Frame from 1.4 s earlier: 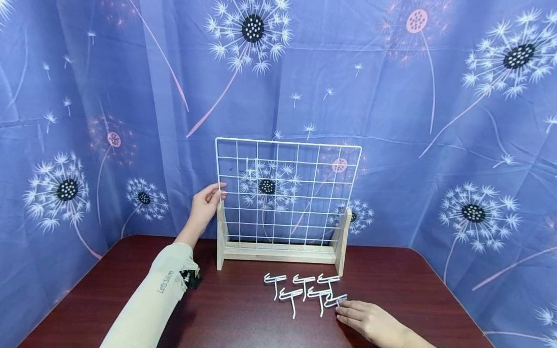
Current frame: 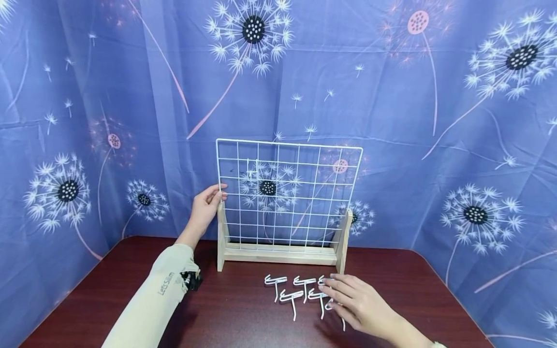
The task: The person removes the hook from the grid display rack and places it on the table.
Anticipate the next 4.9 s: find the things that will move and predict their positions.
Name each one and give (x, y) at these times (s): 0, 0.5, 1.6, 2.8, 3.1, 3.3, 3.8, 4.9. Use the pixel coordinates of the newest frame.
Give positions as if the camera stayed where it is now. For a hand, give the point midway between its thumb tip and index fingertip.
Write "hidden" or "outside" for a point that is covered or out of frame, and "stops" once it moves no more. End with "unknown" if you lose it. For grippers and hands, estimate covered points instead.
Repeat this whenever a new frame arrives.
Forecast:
right hand: (327, 296) (309, 274) (278, 211) (254, 174) (251, 173) (250, 174) (249, 175) (253, 170)

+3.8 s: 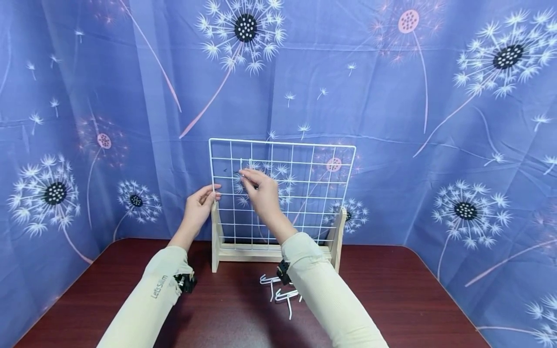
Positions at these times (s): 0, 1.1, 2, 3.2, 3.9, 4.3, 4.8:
white metal display hook: (245, 168) (246, 163) (261, 176) (289, 201) (305, 228) (311, 245) (312, 268)
right hand: (242, 174) (246, 169) (261, 183) (296, 213) (311, 240) (319, 258) (320, 281)

